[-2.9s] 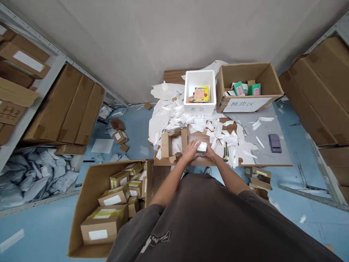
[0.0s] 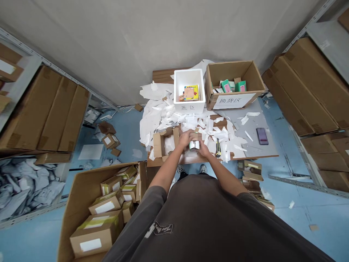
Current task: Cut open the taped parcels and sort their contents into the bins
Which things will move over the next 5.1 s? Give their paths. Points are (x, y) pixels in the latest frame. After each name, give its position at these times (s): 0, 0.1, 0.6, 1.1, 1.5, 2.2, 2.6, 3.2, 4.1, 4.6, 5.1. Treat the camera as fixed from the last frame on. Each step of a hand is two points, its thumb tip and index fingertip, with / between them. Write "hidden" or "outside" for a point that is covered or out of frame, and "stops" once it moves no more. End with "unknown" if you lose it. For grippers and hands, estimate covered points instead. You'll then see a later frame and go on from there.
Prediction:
green and white product box: (194, 145) (194, 145) (194, 145) (194, 146) (193, 145) (191, 148) (194, 153) stops
light green tumbler: hidden hidden hidden (194, 145) (193, 144) (200, 132) (198, 120) (201, 114) (202, 117) (201, 118) (201, 121)
left hand: (193, 137)/(193, 132) (191, 137)/(191, 132) (190, 147)/(195, 139) (195, 153)/(194, 140) (195, 152)/(194, 139) (197, 143)/(188, 126) (202, 135)/(190, 111) (206, 135)/(191, 107) (207, 138)/(194, 109) (207, 140)/(193, 111) (206, 142)/(191, 112)
right hand: (194, 150)/(195, 141) (194, 150)/(195, 141) (194, 149)/(197, 140) (199, 146)/(199, 143) (194, 149)/(193, 143) (200, 126)/(204, 118) (199, 130)/(199, 110) (197, 128)/(206, 102) (198, 129)/(207, 103) (198, 131)/(208, 104) (197, 133)/(205, 108)

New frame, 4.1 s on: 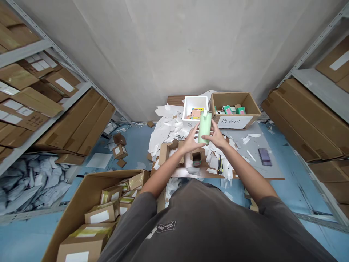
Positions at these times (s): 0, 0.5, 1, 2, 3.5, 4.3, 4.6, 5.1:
light green tumbler: (204, 127) (204, 127) (203, 130) (201, 140) (199, 157) hidden hidden hidden
left hand: (208, 144)/(198, 121) (208, 146)/(198, 122) (207, 148)/(197, 123) (198, 137)/(196, 121) (199, 165)/(202, 157) (195, 162)/(197, 155) (195, 164)/(197, 158) (195, 163)/(197, 159)
right hand: (201, 137)/(209, 118) (201, 138)/(210, 118) (200, 140)/(208, 121) (201, 148)/(203, 130) (201, 153)/(205, 156) (200, 161)/(201, 156) (201, 161)/(200, 158) (200, 161)/(199, 159)

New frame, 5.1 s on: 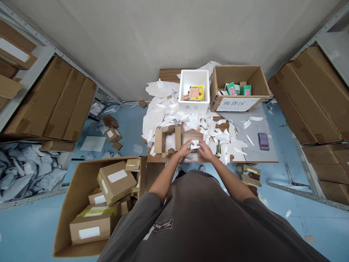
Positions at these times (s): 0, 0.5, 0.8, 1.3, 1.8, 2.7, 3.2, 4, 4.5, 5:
green and white product box: (195, 146) (194, 144) (193, 140) (193, 135) (218, 104) (235, 90) (240, 89) stops
opened cardboard box with padding: (167, 140) (167, 140) (167, 140) (167, 140) (167, 140) (167, 140) (167, 140) (171, 142) (173, 140) (259, 149)
left hand: (193, 150)/(194, 146) (195, 149)/(188, 138) (196, 147)/(189, 137) (196, 143)/(187, 131) (220, 116)/(213, 102) (236, 88)/(231, 79) (208, 102)/(205, 92) unknown
right hand: (198, 148)/(196, 146) (197, 148)/(198, 139) (194, 146)/(196, 136) (194, 143)/(196, 131) (220, 115)/(225, 104) (244, 89)/(246, 85) (218, 103)/(220, 97) (175, 157)/(174, 151) (176, 150)/(177, 152) (255, 171)/(254, 167)

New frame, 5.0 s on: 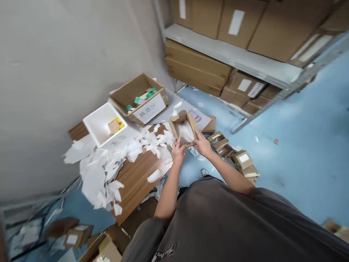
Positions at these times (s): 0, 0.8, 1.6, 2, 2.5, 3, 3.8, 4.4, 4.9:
opened cardboard box with padding: (185, 130) (233, 141) hidden hidden hidden hidden hidden hidden hidden
taped cardboard parcel: (109, 253) (109, 253) (109, 253) (109, 253) outside outside outside outside (116, 196)
left hand: (185, 147)/(187, 145) (215, 141)/(217, 133) (136, 224)/(118, 225) outside (146, 261)/outside (140, 261)/outside outside outside (119, 220)/(104, 202)
right hand: (193, 147)/(191, 145) (235, 142)/(234, 135) (141, 202)/(125, 200) (118, 261)/outside (132, 256)/outside (125, 249)/outside outside outside (135, 195)/(109, 198)

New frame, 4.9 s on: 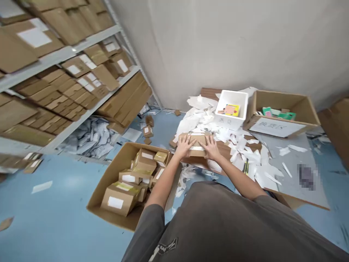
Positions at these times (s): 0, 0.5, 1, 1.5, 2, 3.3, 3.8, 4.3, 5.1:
taped cardboard parcel: (196, 143) (229, 148) (227, 146) (222, 144) (225, 141) (223, 144) (223, 138) (219, 144) (217, 145)
left hand: (187, 156)/(195, 140) (216, 157)/(219, 144) (223, 163)/(224, 151) (220, 136)/(217, 128) (221, 146)/(222, 138) (218, 134)/(214, 131) (222, 145)/(217, 134) (215, 148)/(211, 135) (211, 151)/(211, 134)
right hand: (205, 157)/(198, 141) (224, 158)/(234, 149) (233, 163)/(233, 151) (232, 137)/(234, 133) (229, 150)/(232, 141) (233, 137)/(236, 134) (230, 147)/(231, 138) (226, 144)/(229, 135) (243, 168)/(245, 167)

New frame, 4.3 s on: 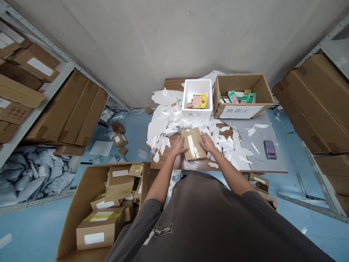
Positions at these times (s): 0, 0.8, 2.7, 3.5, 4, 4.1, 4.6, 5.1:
yellow and black utility knife: hidden (223, 154) (196, 152) (198, 157) (201, 161) (204, 160) (205, 163) (213, 148)
left hand: (189, 149)/(183, 135) (187, 153)/(184, 134) (191, 155)/(189, 135) (191, 154)/(188, 135) (192, 157)/(182, 140) (193, 157)/(182, 141) (192, 158)/(182, 142) (198, 159)/(186, 147)
right hand: (200, 142)/(201, 132) (221, 159)/(222, 157) (194, 156)/(197, 146) (201, 164)/(200, 157) (205, 166)/(201, 157) (207, 166)/(202, 157) (210, 168)/(205, 161) (206, 151)/(213, 144)

